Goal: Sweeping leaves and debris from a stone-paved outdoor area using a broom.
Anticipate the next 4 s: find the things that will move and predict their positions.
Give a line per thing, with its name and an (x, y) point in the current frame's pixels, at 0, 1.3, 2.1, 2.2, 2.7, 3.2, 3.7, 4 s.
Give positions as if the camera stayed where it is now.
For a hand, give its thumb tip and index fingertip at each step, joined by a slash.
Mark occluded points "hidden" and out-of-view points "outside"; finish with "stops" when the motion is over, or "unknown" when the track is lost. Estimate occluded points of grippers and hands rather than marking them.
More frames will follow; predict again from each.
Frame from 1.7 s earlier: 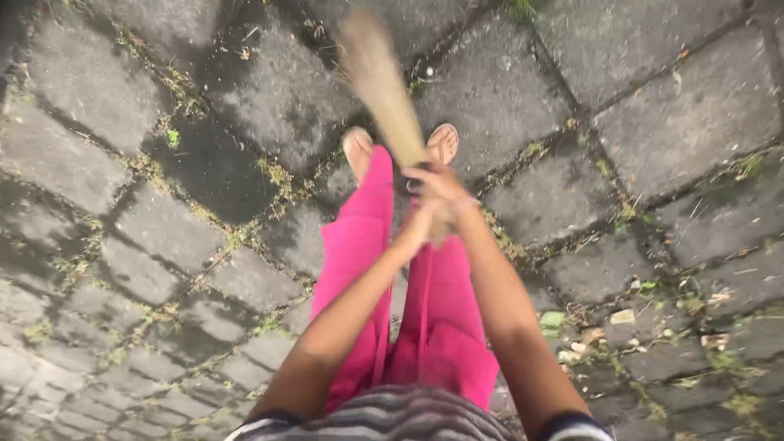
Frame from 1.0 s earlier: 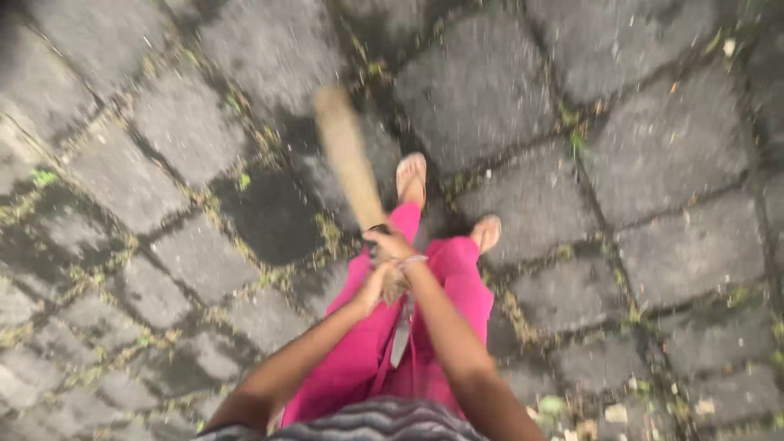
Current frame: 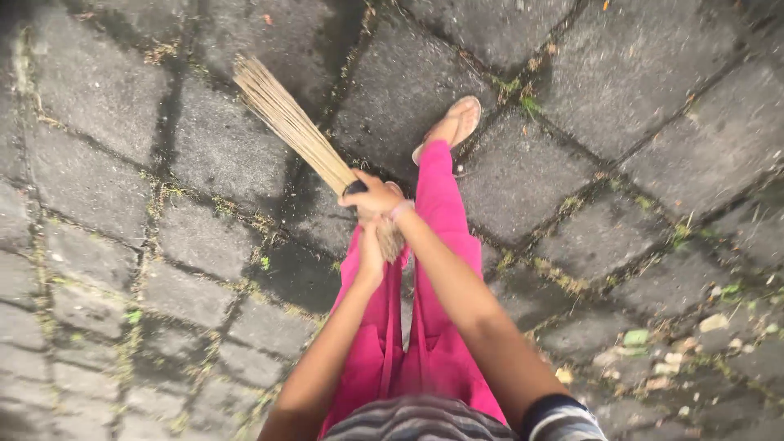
straw stick broom: (316, 149) outside outside outside outside outside outside outside
left hand: (383, 215)/(401, 219) (546, 39)/(544, 57) outside outside outside outside outside outside
right hand: (353, 198)/(363, 166) outside outside outside outside outside outside outside

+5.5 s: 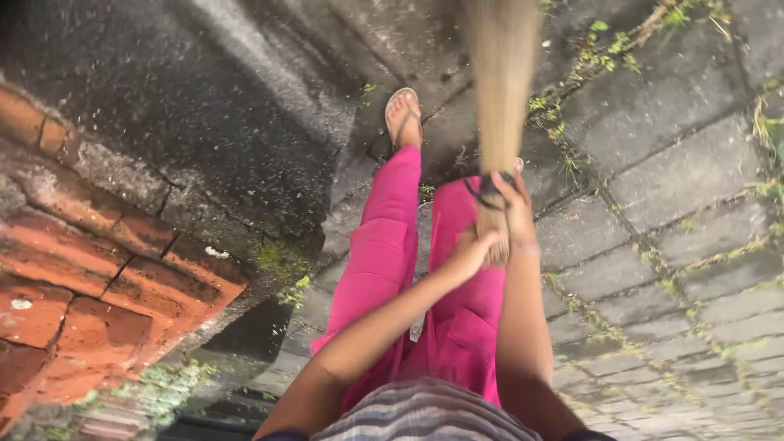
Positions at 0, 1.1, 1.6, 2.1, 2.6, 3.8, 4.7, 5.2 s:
straw stick broom: (500, 110) (557, 171) (561, 146) (534, 227) (650, 248) (707, 318) outside outside
left hand: (488, 224)/(489, 219) (481, 254)/(479, 262) (531, 199)/(535, 208) (533, 290)/(539, 296) (580, 320)/(570, 310) (642, 334)/(617, 321) outside outside
right hand: (489, 175)/(490, 163) (522, 213)/(537, 197) (528, 181)/(539, 161) (532, 274)/(537, 245) (607, 295)/(613, 276) (682, 335)/(669, 317) outside outside

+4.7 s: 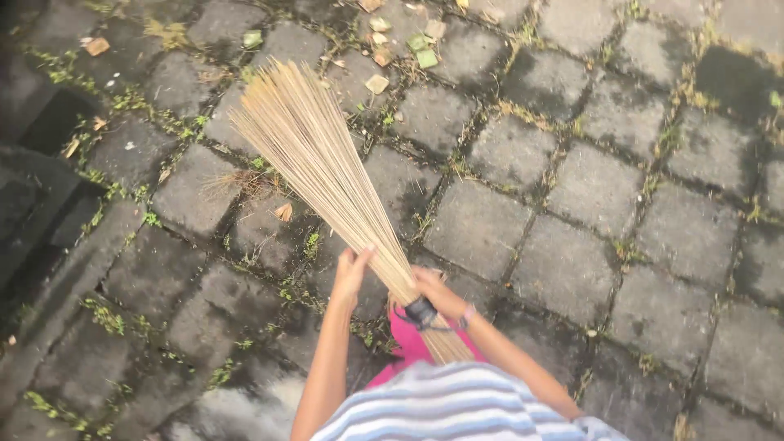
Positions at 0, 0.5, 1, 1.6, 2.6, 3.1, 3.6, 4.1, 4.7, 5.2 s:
straw stick broom: (349, 208) (358, 125) (364, 91) (385, 108) (375, 106) (375, 101) (402, 260) (383, 283) (341, 132) (378, 175)
left hand: (371, 244)/(369, 239) (374, 173)/(374, 172) (353, 134)/(356, 137) (365, 145)/(366, 148) (354, 141)/(355, 147) (356, 145)/(363, 154) (372, 280)/(363, 296) (373, 293)/(370, 296) (339, 172)/(341, 176) (353, 182)/(353, 190)
right hand: (409, 282)/(394, 271) (382, 146)/(386, 157) (388, 115)/(388, 135) (404, 138)/(403, 155) (396, 151)/(399, 160) (350, 209)/(335, 211) (390, 276)/(376, 274) (382, 295)/(375, 292) (334, 163)/(337, 170) (360, 183)/(355, 185)

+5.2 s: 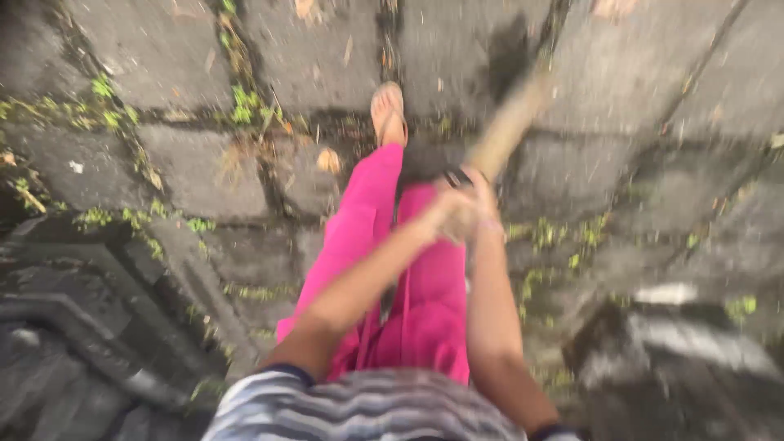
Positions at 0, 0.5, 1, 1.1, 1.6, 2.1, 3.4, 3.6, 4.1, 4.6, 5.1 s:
straw stick broom: (492, 149) (455, 119) (576, 102) (540, 60) (649, 197) (638, 101) (530, 50) (614, 63) outside outside outside
left hand: (470, 206)/(472, 209) (469, 226)/(468, 213) (551, 166)/(544, 174) (544, 153)/(541, 163) (610, 244)/(601, 237) (613, 140)/(604, 155) (548, 156)/(559, 158) (576, 167)/(571, 164) (587, 85)/(591, 99) (702, 24)/(686, 17) outside
right hand: (466, 172)/(454, 169) (450, 198)/(450, 181) (546, 130)/(534, 131) (519, 111)/(505, 114) (599, 237)/(584, 233) (598, 121)/(585, 115) (562, 125)/(542, 130) (620, 146)/(601, 134) (604, 22)/(584, 29) outside outside

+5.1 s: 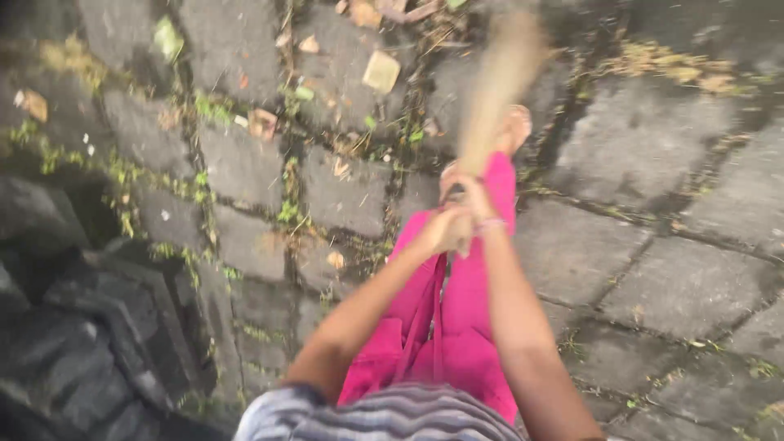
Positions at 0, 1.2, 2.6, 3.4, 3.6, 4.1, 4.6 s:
straw stick broom: (484, 123) (349, 20) outside outside outside outside outside
left hand: (470, 212)/(469, 190) (434, 113)/(438, 122) outside outside outside outside outside
right hand: (463, 170)/(456, 173) (396, 81)/(396, 92) outside outside outside outside outside

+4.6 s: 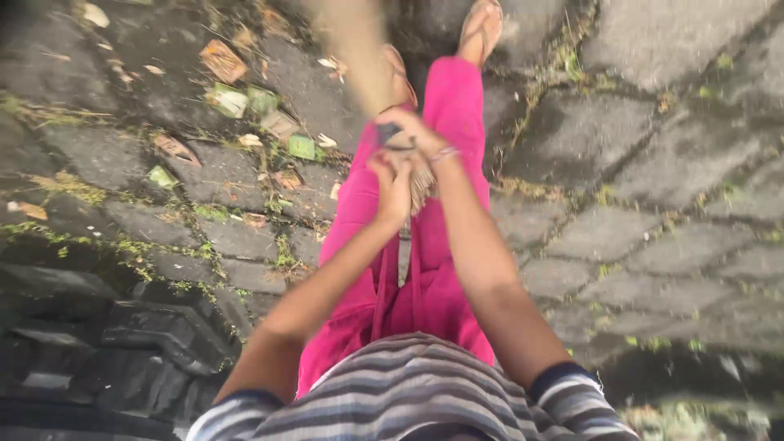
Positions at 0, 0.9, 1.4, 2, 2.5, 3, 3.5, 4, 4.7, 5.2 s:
straw stick broom: (371, 74) (435, 29) (747, 5) outside outside outside outside hidden hidden hidden
left hand: (415, 160)/(398, 147) (476, 120)/(462, 116) (680, 88)/(674, 92) outside outside outside outside unknown
right hand: (400, 106)/(392, 105) (453, 62)/(443, 74) (667, 53)/(647, 56) outside outside outside outside unknown

